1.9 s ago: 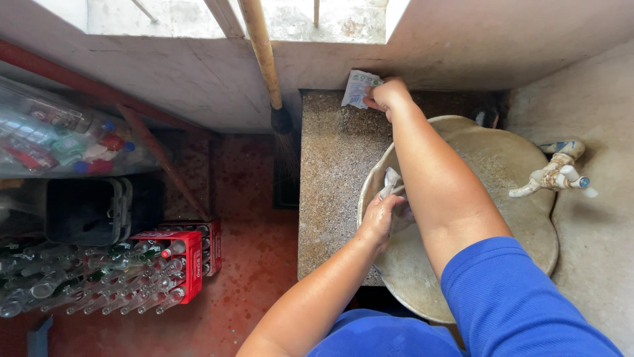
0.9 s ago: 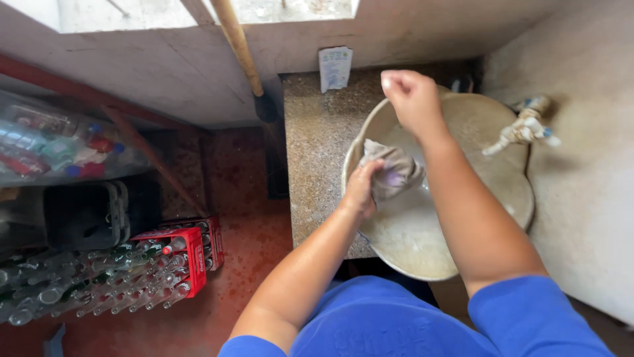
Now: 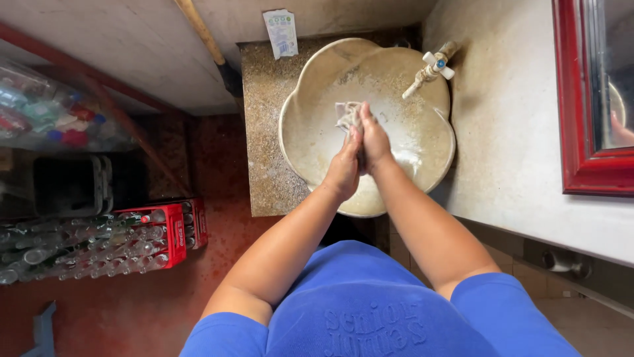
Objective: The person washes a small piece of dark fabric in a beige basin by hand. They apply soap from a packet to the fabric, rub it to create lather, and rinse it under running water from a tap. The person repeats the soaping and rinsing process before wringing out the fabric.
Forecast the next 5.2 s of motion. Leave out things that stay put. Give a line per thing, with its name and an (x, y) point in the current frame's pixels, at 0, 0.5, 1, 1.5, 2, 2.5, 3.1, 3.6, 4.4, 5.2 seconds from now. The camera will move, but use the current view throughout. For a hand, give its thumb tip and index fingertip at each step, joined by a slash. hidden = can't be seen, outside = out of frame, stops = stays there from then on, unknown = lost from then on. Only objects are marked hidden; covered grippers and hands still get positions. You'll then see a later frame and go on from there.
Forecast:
small grey cloth: (351, 121) (343, 114) (350, 131) (346, 120) (355, 121) (359, 119) (360, 116) (357, 125) (355, 104) (330, 137)
left hand: (353, 123)/(358, 117) (342, 114)/(344, 115) (348, 125)/(356, 130) (324, 109)/(341, 101) (321, 123)/(315, 106) (330, 111)/(336, 115) (329, 110)/(335, 112) (331, 112)/(348, 106) (348, 112)/(362, 118) (322, 128)/(339, 131)
right hand: (358, 121)/(354, 112) (344, 125)/(341, 120) (350, 106)/(350, 106) (376, 88)/(348, 101) (378, 112)/(377, 111) (373, 114)/(370, 103) (389, 101)/(378, 101) (380, 106)/(366, 105) (349, 98)/(339, 106) (323, 133)/(333, 125)

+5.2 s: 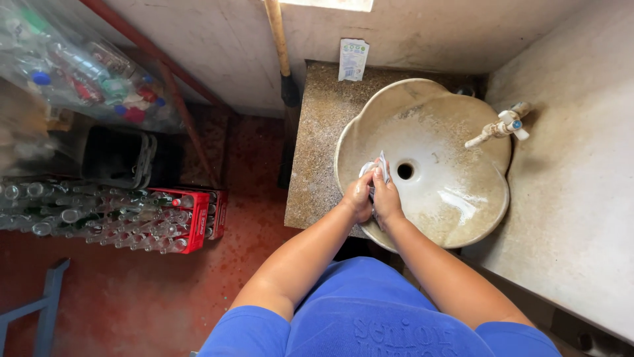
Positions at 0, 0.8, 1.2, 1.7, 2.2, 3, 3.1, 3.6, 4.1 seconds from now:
small grey cloth: (376, 172) (378, 174) (378, 174) (376, 175) (418, 144) (412, 150) (403, 149) (408, 166) (397, 145)
left hand: (370, 162)/(384, 166) (369, 164)/(384, 169) (370, 164)/(384, 169) (372, 167)/(387, 172) (416, 154)/(415, 146) (412, 152)/(415, 151) (411, 151)/(414, 149) (406, 149)/(412, 149) (391, 143)/(399, 130)
right hand: (374, 169)/(383, 161) (377, 171)/(377, 165) (378, 171)/(376, 168) (363, 182)/(381, 162) (410, 152)/(401, 151) (416, 145)/(403, 147) (404, 148)/(403, 141) (426, 136)/(407, 142) (405, 146)/(405, 145)

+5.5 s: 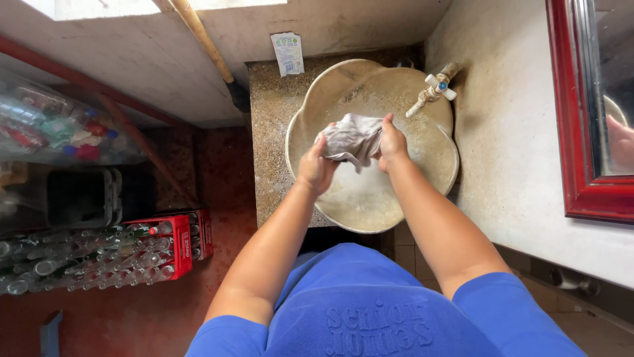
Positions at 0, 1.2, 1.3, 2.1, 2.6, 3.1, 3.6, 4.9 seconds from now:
small grey cloth: (354, 140) (355, 163) (346, 179) (341, 142) (354, 154) (359, 148) (348, 149) (358, 143)
left hand: (326, 135)/(336, 125) (338, 133)/(350, 143) (338, 132)/(345, 141) (348, 136)/(347, 140) (339, 115)/(345, 132) (344, 127)/(356, 135) (353, 129)/(354, 138) (355, 108)/(348, 122)
right hand: (393, 114)/(378, 123) (341, 124)/(350, 143) (340, 130)/(345, 148) (364, 120)/(368, 134) (355, 119)/(357, 138) (357, 121)/(366, 134) (356, 132)/(358, 145) (355, 125)/(360, 119)

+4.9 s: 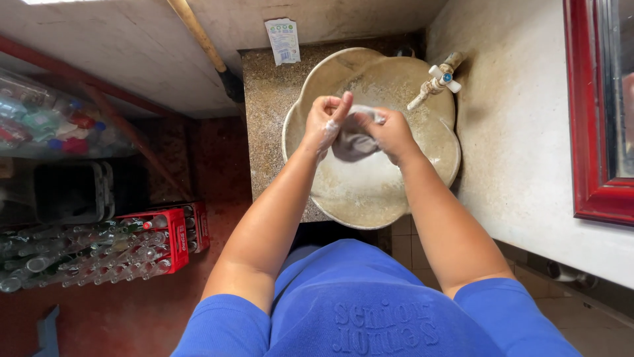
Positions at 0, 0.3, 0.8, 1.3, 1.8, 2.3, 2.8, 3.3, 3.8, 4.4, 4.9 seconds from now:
small grey cloth: (356, 135) (370, 130) (356, 159) (347, 143) (356, 153) (366, 138) (347, 134) (354, 141) (349, 143) (362, 133) (350, 154)
left hand: (352, 98)/(345, 113) (360, 129)/(355, 126) (341, 121)/(356, 130) (343, 120)/(352, 131) (351, 122)/(359, 132) (363, 132)/(355, 129) (336, 113)/(351, 125) (344, 120)/(356, 135) (341, 111)/(348, 121) (341, 131)/(341, 131) (341, 124)/(355, 139)
right hand: (353, 116)/(358, 110) (374, 108)/(383, 111) (355, 106)/(363, 122) (346, 126)/(350, 135) (361, 120)/(365, 133) (376, 101)/(378, 111) (331, 130)/(346, 135) (354, 118)/(353, 131) (354, 121)/(363, 113) (383, 135)/(381, 113) (342, 125)/(351, 139)

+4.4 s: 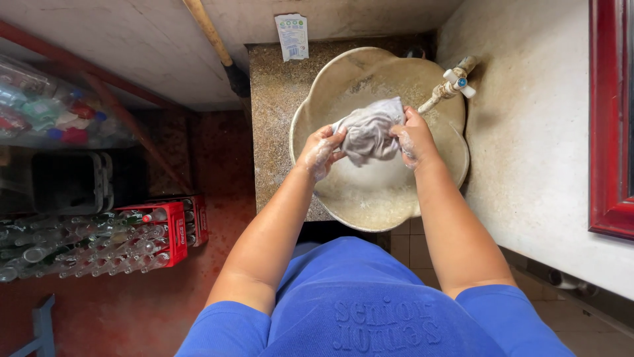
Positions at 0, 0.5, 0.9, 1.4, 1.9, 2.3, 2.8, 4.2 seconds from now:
small grey cloth: (369, 132) (356, 153) (362, 153) (359, 150) (347, 148) (351, 151) (359, 153) (371, 131)
left hand: (348, 129)/(347, 129) (348, 122)/(361, 137) (355, 120)/(365, 140) (354, 122)/(355, 136) (347, 119)/(358, 139) (354, 124)/(358, 141) (348, 126)/(356, 129) (361, 125)/(353, 122)
right hand: (390, 135)/(389, 112) (349, 123)/(357, 137) (364, 116)/(364, 133) (362, 128)/(371, 131) (348, 120)/(356, 141) (356, 118)/(359, 140) (363, 113)/(363, 135) (387, 121)/(389, 116)

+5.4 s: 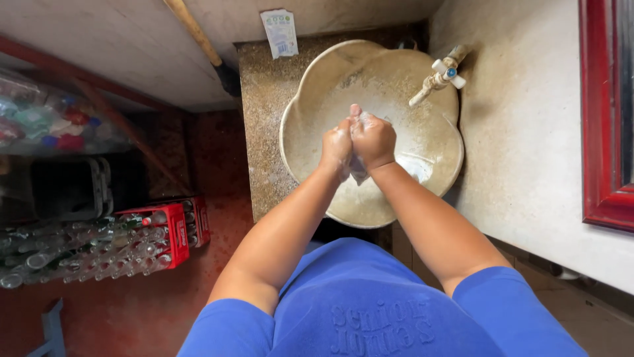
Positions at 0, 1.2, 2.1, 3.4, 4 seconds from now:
small grey cloth: (357, 159) (340, 142) (357, 136) (347, 151) (364, 151)
left hand: (344, 123)/(353, 134) (354, 124)/(360, 132) (354, 91)/(368, 120) (346, 120)/(353, 135) (356, 109)/(360, 135)
right hand: (349, 134)/(353, 140) (337, 128)/(351, 129) (364, 113)/(362, 115) (337, 126)/(345, 144) (370, 114)/(367, 128)

